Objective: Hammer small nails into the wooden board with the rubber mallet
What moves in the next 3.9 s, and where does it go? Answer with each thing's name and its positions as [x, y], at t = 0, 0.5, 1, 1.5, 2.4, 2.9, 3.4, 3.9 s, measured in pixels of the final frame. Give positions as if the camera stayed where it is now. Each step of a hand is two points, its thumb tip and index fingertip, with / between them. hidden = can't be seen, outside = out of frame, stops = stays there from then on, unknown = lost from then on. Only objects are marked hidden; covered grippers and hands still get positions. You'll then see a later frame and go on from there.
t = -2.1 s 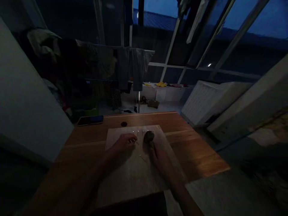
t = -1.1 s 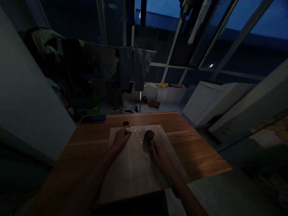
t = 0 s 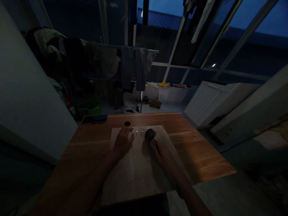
black rubber mallet: [150, 137] [152, 139] [151, 139] [148, 137] [140, 132] [150, 139] stops
small metal nail: [146, 157] [146, 157] [146, 157] [146, 157] [147, 159] [147, 160] [128, 138] [124, 133]
small metal nail: [141, 141] [143, 142] [128, 133] stops
left hand: [133, 135]/[134, 131] [142, 144]/[145, 146] [128, 133]/[130, 132] [129, 134]/[129, 131] [129, 135]/[130, 128] [145, 159]/[149, 163] [127, 140]/[131, 141] [122, 136]/[125, 137]
right hand: [153, 146]/[150, 142] [154, 148]/[151, 144] [154, 148]/[151, 144] [150, 145]/[147, 142] [142, 142]/[140, 137] [153, 149]/[149, 145] stops

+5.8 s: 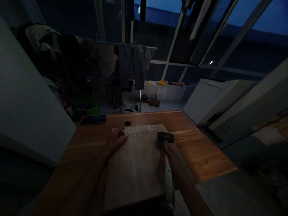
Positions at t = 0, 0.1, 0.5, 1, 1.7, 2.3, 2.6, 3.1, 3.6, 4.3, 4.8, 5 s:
light wooden board: [143, 158] [143, 158] [143, 157] [168, 151] [180, 147] [152, 157] [150, 160] stops
small metal nail: [125, 134] [124, 134] [124, 134] [124, 134] [124, 134] [124, 134] [131, 134] hidden hidden hidden hidden hidden
small metal nail: [133, 134] [133, 134] [133, 134] [133, 134] [133, 134] [133, 134] [133, 134] [133, 134] [140, 132] hidden hidden hidden
small metal nail: [138, 133] [138, 133] [138, 133] [138, 133] [138, 133] [138, 133] [138, 133] [138, 133] [138, 133] [143, 129] hidden hidden
small metal nail: [143, 132] [143, 132] [143, 132] [143, 132] [143, 132] [143, 132] [143, 132] [143, 132] [143, 132] [152, 129] hidden hidden
small metal nail: [148, 132] [148, 132] [148, 132] [148, 132] [148, 132] [148, 132] [148, 132] [148, 132] [154, 128] hidden hidden hidden
small metal nail: [152, 132] [152, 132] [152, 132] [152, 132] [152, 132] [152, 132] [152, 132] [158, 129] hidden hidden hidden hidden
left hand: [127, 136]/[125, 130] [127, 135]/[125, 129] [115, 147]/[112, 143] [147, 153]/[146, 146] [170, 167]/[169, 156] [123, 147]/[122, 144] [133, 129]/[129, 126] [139, 134]/[137, 131] [140, 132]/[141, 132] [144, 132]/[145, 131] [145, 132]/[145, 130] [140, 140]/[141, 136]
right hand: [162, 144]/[161, 152] [162, 149]/[159, 154] [174, 165]/[169, 159] [201, 160]/[201, 152] [215, 156]/[212, 152] [184, 145]/[182, 143] [162, 120]/[159, 124] [158, 130]/[155, 127] [155, 128]/[151, 129] [154, 130]/[150, 131] [151, 136]/[147, 136] [151, 138]/[146, 136]

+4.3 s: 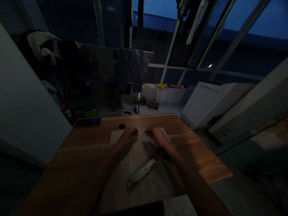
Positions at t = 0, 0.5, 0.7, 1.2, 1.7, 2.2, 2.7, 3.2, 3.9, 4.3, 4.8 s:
black rubber mallet: [157, 157] [157, 157] [157, 157] [157, 157] [157, 157] [157, 157] [157, 157] [162, 162] [171, 154] stops
light wooden board: [141, 165] [141, 165] [141, 165] [142, 163] [111, 161] [96, 166] [135, 167] [141, 163] stops
left hand: [138, 135]/[139, 135] [138, 135]/[138, 134] [132, 144]/[135, 140] [118, 172]/[120, 163] unknown
right hand: [147, 134]/[143, 134] [144, 140]/[140, 140] [143, 142]/[139, 141] [180, 157]/[176, 154] [149, 167]/[146, 157] [133, 177]/[127, 169] [170, 167]/[168, 166] [156, 163]/[154, 166] [171, 167]/[171, 155] stops

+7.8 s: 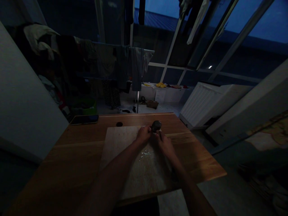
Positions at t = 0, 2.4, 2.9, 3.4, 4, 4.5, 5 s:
black rubber mallet: [157, 128] [162, 136] hidden hidden [154, 125] [151, 128] [157, 137]
left hand: [151, 132]/[152, 130] [141, 132]/[143, 134] [144, 131]/[148, 132] [146, 132]/[148, 128] stops
right hand: [157, 134]/[155, 132] [159, 138]/[159, 138] unknown

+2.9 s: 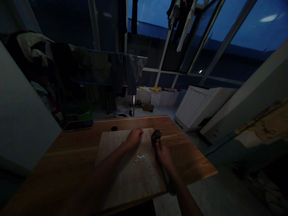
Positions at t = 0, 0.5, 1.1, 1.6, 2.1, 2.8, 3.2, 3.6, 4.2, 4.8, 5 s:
black rubber mallet: hidden hidden [149, 128] [146, 132] [152, 140] [153, 140] [153, 141] [152, 141] [152, 140] [141, 132] [142, 133]
left hand: [140, 135]/[143, 136] [142, 135]/[143, 132] [141, 136]/[143, 133] [141, 136]/[143, 134] [142, 136]/[142, 132] [145, 156]/[147, 155] [134, 138]/[135, 141] [135, 136]/[138, 137] [136, 136]/[138, 133] [136, 137]/[138, 131] [136, 137]/[138, 131]

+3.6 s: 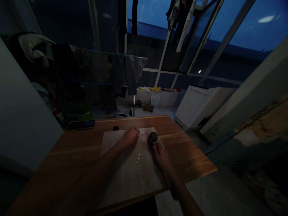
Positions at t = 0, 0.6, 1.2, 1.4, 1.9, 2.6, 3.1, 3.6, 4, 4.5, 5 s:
black rubber mallet: [153, 140] [152, 139] [142, 132] [143, 133] [147, 140] [147, 140] [148, 141] [144, 136] [137, 130] [146, 138] [148, 140]
left hand: [136, 136]/[139, 136] [137, 135]/[139, 133] [137, 136]/[139, 130] [137, 136]/[139, 130] [136, 137]/[139, 134] [140, 149]/[143, 150] [133, 135]/[135, 134] [133, 136]/[134, 133] [133, 136]/[135, 132] [133, 136]/[134, 131] [143, 156]/[143, 157]
right hand: [154, 146]/[152, 143] [153, 145]/[151, 143] [143, 138]/[141, 136] [144, 140]/[142, 138] [149, 147]/[147, 145] [149, 147]/[148, 145] [149, 147]/[148, 144] [145, 142]/[143, 141] [137, 136]/[137, 135] [147, 144]/[145, 142] [149, 146]/[147, 145]

